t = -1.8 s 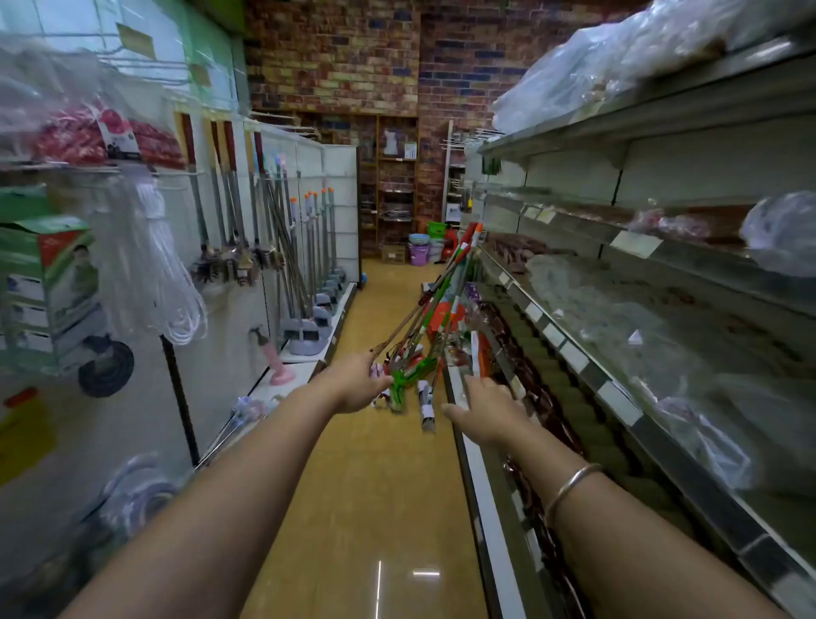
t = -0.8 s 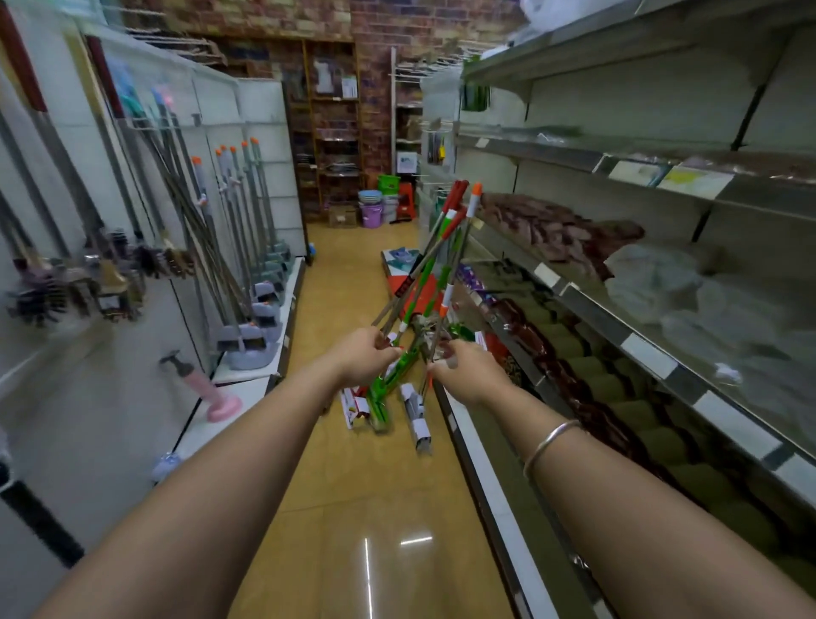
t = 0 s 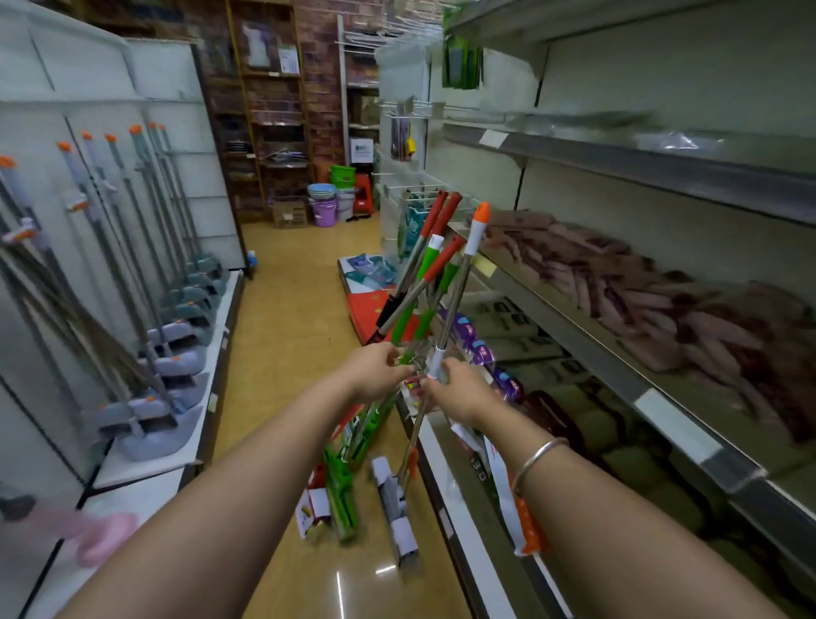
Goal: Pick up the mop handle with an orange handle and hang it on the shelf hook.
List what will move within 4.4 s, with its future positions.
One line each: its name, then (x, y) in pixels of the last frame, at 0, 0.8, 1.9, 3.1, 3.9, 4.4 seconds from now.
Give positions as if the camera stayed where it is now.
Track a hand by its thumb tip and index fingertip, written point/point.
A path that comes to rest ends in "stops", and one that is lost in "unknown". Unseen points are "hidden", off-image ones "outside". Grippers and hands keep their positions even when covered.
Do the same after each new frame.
mop with orange and grey handle: (435, 365) (435, 365) (430, 376) (306, 405) (230, 325) (271, 252)
left hand: (413, 364)/(396, 357) (436, 301)/(432, 304) (444, 313)/(445, 313) (284, 306)/(264, 312) (201, 216)/(181, 221) (250, 156)/(239, 161)
right hand: (415, 378)/(431, 370) (453, 284)/(467, 291) (445, 266)/(452, 277) (246, 225)/(259, 242) (192, 298)/(198, 292) (238, 228)/(244, 229)

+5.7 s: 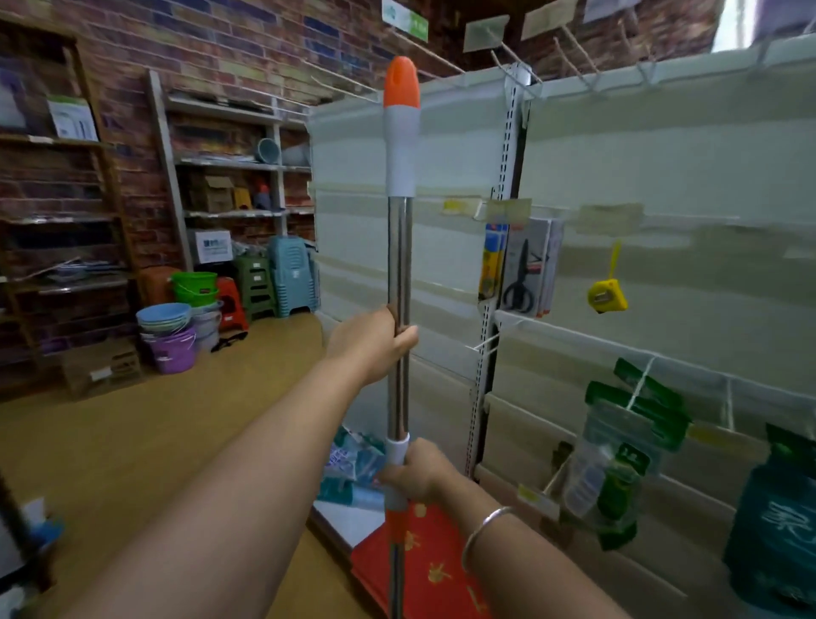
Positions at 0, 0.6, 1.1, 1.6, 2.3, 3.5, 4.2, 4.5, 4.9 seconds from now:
mop with orange and grey handle: (398, 447) (385, 323) (386, 282) (387, 258) (380, 236) (386, 236) (397, 233) stops
left hand: (417, 324)/(395, 338) (401, 244)/(389, 253) (408, 220)/(394, 228) (412, 206)/(406, 212) (404, 180)/(390, 187) (409, 180)/(396, 186) (419, 179)/(406, 184) stops
right hand: (382, 474)/(387, 477) (379, 336)/(385, 339) (387, 257)/(392, 261) (402, 155)/(407, 155) (385, 110)/(401, 107) (395, 108)/(405, 114) (410, 108)/(414, 115) stops

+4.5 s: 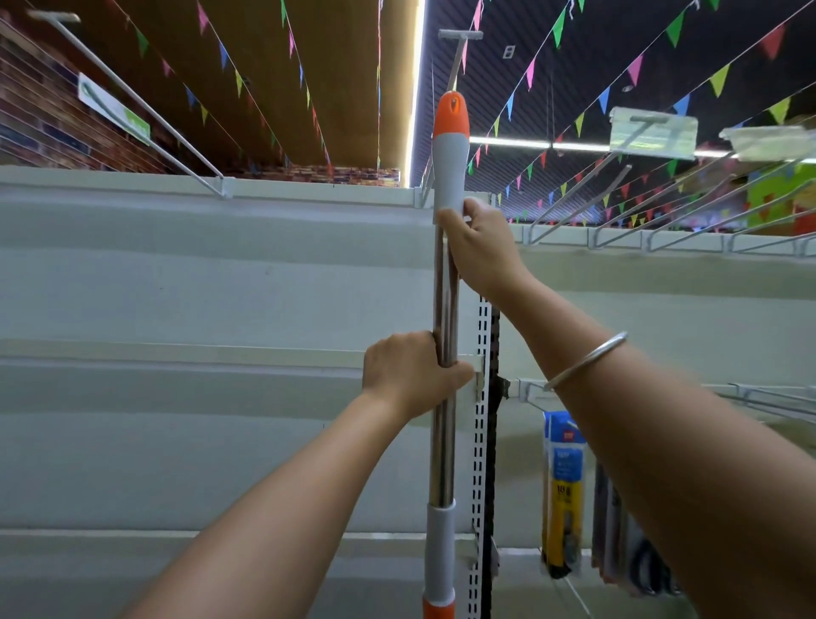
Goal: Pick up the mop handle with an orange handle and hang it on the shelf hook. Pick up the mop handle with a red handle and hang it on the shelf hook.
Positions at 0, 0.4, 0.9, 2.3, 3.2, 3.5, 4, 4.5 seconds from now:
mop with orange and grey handle: (441, 504) (443, 513) (442, 523) (430, 491) (420, 442) (417, 449) (410, 478) (440, 513)
left hand: (461, 357)/(436, 370) (459, 358)/(435, 373) (461, 356)/(434, 372) (444, 368)/(424, 382) (431, 361)/(420, 368) (431, 359)/(417, 366) (432, 412)/(413, 415) outside
right hand: (442, 213)/(443, 227) (441, 212)/(443, 227) (440, 207)/(443, 226) (422, 253)/(427, 267) (415, 262)/(417, 277) (421, 274)/(426, 294) (429, 360)/(434, 347) (677, 611)/(679, 611)

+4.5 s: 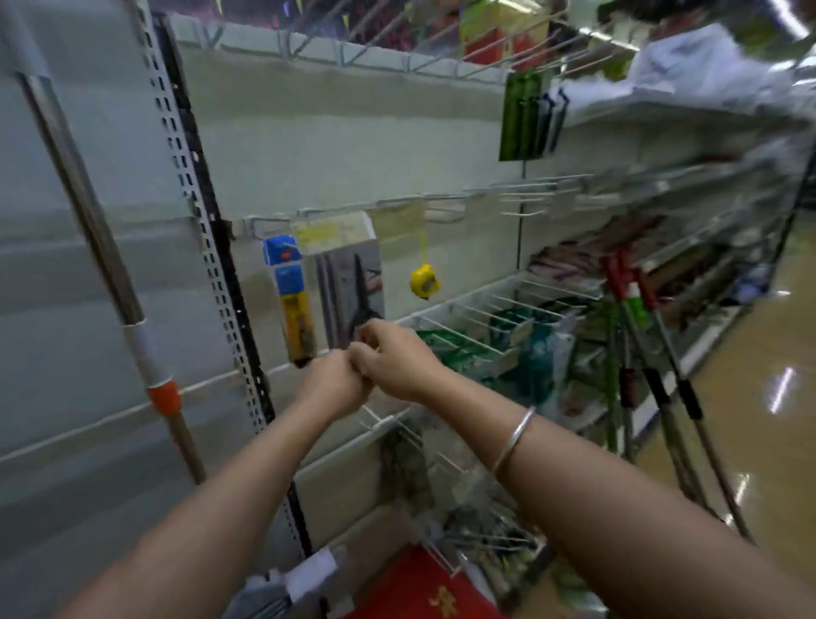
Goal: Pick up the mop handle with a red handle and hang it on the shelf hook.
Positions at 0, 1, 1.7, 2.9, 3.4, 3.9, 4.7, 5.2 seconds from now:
mop with red handle and black grip: hidden (692, 398) (692, 398) (692, 394) (746, 400) outside outside (681, 447)
left hand: (364, 376)/(361, 382) (796, 403)/(779, 417) (760, 347)/(752, 354) (689, 350)/(680, 353) (751, 352)/(742, 349) outside outside/(802, 261) (654, 291)/(658, 292)
right hand: (352, 342)/(359, 343) outside (784, 361)/(777, 367) (692, 384)/(689, 379) (739, 390)/(747, 388) outside (813, 357)/outside (648, 431)/(698, 418)

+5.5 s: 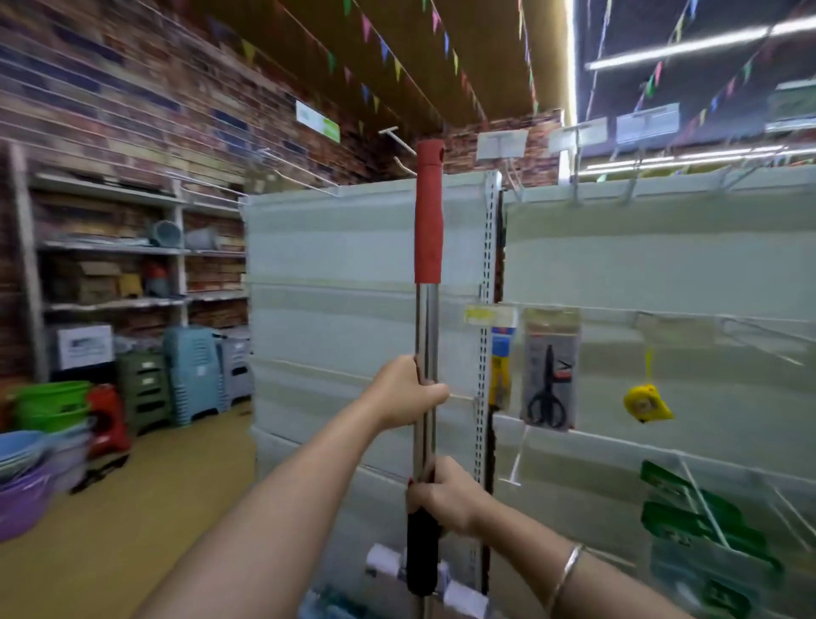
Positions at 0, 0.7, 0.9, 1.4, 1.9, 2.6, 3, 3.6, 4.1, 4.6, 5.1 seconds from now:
mop with red handle and black grip: (423, 536) (309, 408) (292, 391) (272, 364) (263, 334) (269, 328) (278, 335) (302, 330) (317, 326) (320, 329) (325, 335)
left hand: (447, 390)/(430, 397) (326, 301)/(323, 317) (312, 295)/(309, 304) (297, 287)/(295, 292) (288, 279)/(294, 285) (296, 271)/(300, 277) (303, 273)/(308, 282) (328, 274)/(333, 282) (344, 274)/(346, 281) (343, 282)/(339, 287) (332, 307)/(331, 305)
right hand: (409, 499)/(415, 506) (299, 388)/(307, 391) (286, 373)/(293, 373) (289, 228)/(290, 234) (262, 205)/(270, 206) (268, 198)/(272, 207) (282, 207)/(290, 214) (307, 215)/(313, 221) (323, 220)/(327, 225) (325, 232)/(330, 239) (330, 277)/(341, 272)

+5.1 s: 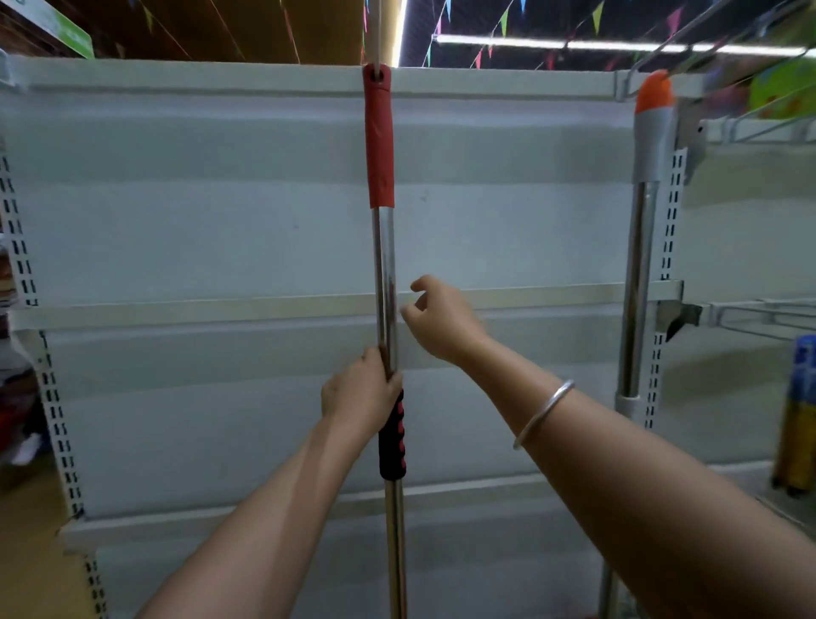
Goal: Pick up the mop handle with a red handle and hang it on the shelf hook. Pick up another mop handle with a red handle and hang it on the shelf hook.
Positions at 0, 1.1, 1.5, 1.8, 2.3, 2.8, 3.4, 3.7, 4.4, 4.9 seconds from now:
left hand: (395, 364)/(375, 359) outside outside outside outside outside outside unknown
right hand: (405, 297)/(411, 280) outside outside outside outside outside outside unknown

